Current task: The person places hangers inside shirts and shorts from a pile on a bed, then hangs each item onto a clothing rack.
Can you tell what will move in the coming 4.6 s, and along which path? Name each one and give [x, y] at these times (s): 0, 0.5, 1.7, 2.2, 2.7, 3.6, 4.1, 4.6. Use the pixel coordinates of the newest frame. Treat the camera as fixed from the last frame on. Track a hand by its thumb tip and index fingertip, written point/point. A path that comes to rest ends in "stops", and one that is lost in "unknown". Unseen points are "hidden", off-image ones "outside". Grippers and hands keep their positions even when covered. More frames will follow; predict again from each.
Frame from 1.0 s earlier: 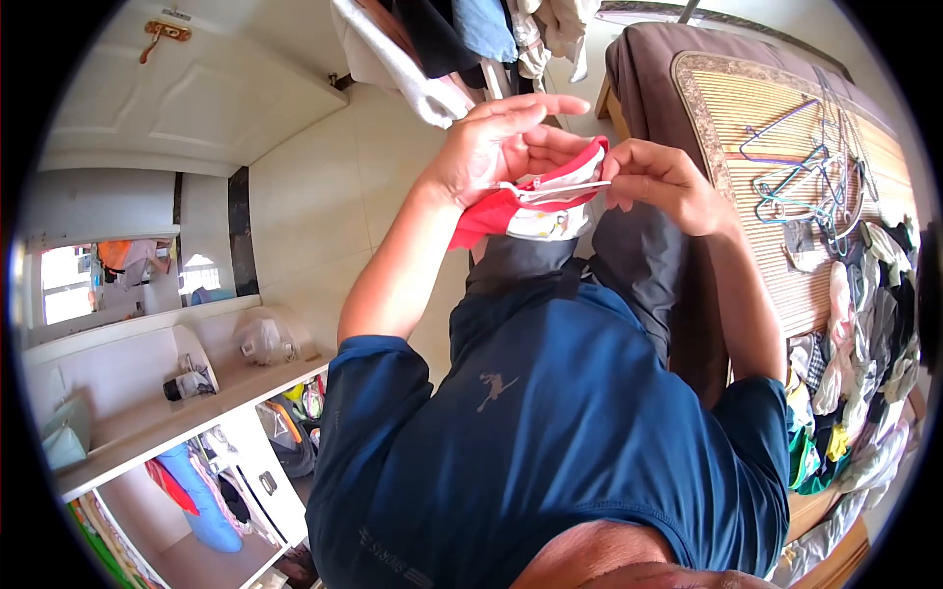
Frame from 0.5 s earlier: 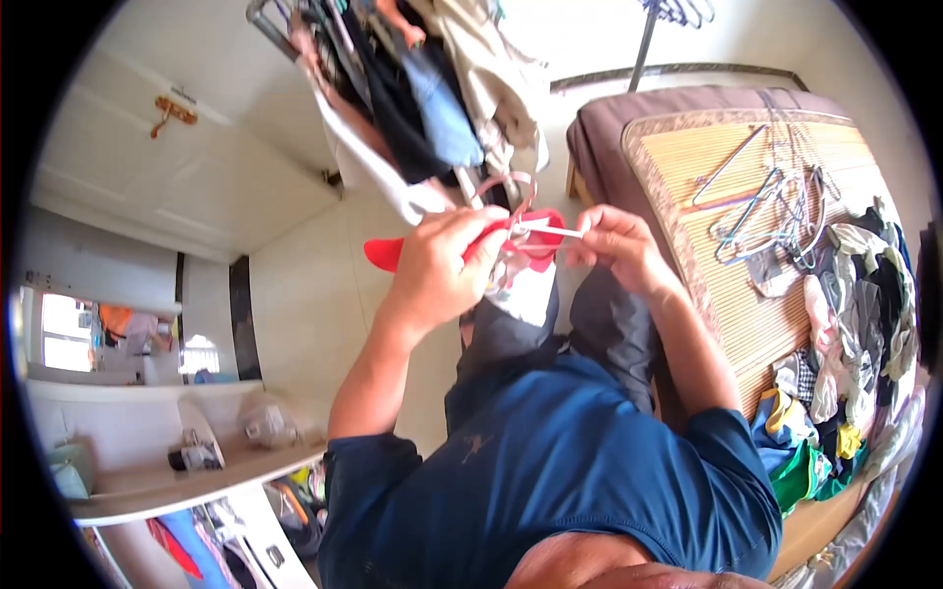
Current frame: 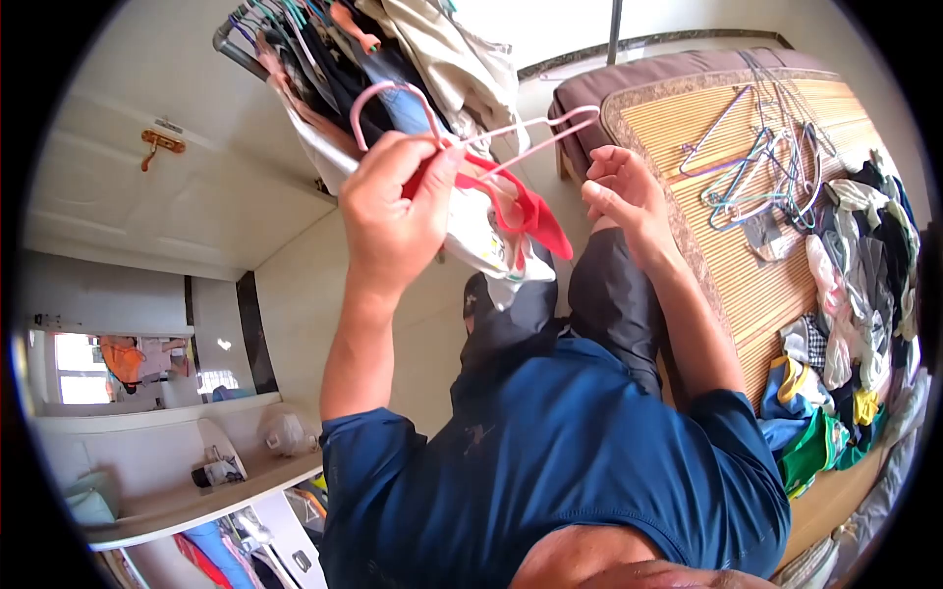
red and white child's T-shirt: [489, 221] [497, 247] [510, 259] [509, 233] [517, 232] [527, 224] [543, 211] [551, 217]
pink wire hanger: [449, 152] [475, 182] [484, 224] [432, 224] [441, 210] [551, 141] [594, 121] [587, 126]
left hand: [455, 152]/[449, 147] [475, 175]/[469, 174] [518, 223]/[515, 188] [474, 205]/[474, 191] [489, 195]/[488, 180] [435, 204]/[425, 168] [411, 192]/[405, 160] [436, 177]/[447, 164]
right hand: [585, 187]/[591, 157] [545, 207]/[551, 196] [516, 208]/[512, 200] [627, 197]/[620, 187] [595, 216]/[585, 197] [644, 183]/[632, 170] [677, 177]/[665, 158] [681, 175]/[669, 158]

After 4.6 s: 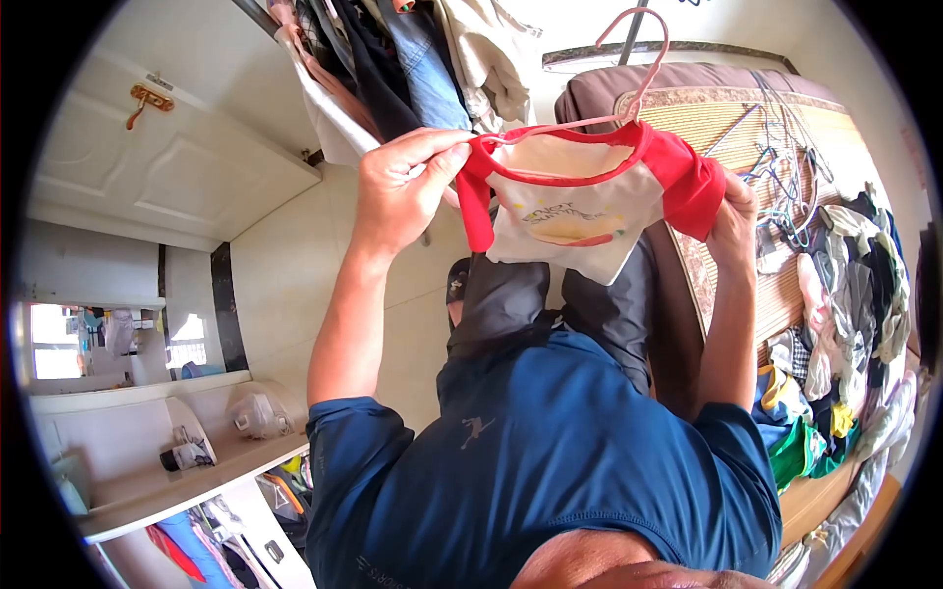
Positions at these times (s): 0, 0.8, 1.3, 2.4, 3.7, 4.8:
red and white child's T-shirt: [578, 206] [567, 196] [578, 213] [585, 174] [674, 119] [642, 58]
pink wire hanger: [626, 121] [617, 122] [602, 125] [617, 69] [721, 24] outside
left hand: [467, 148]/[478, 137] [468, 131]/[474, 123] [521, 151]/[523, 140] [505, 93]/[515, 83] [502, 46]/[497, 15] [516, 186]/[514, 172]
right hand: [703, 182]/[692, 164] [692, 186]/[684, 166] [700, 179]/[688, 156] [688, 137]/[693, 124] [774, 105]/[763, 105] [711, 11]/[713, 29]

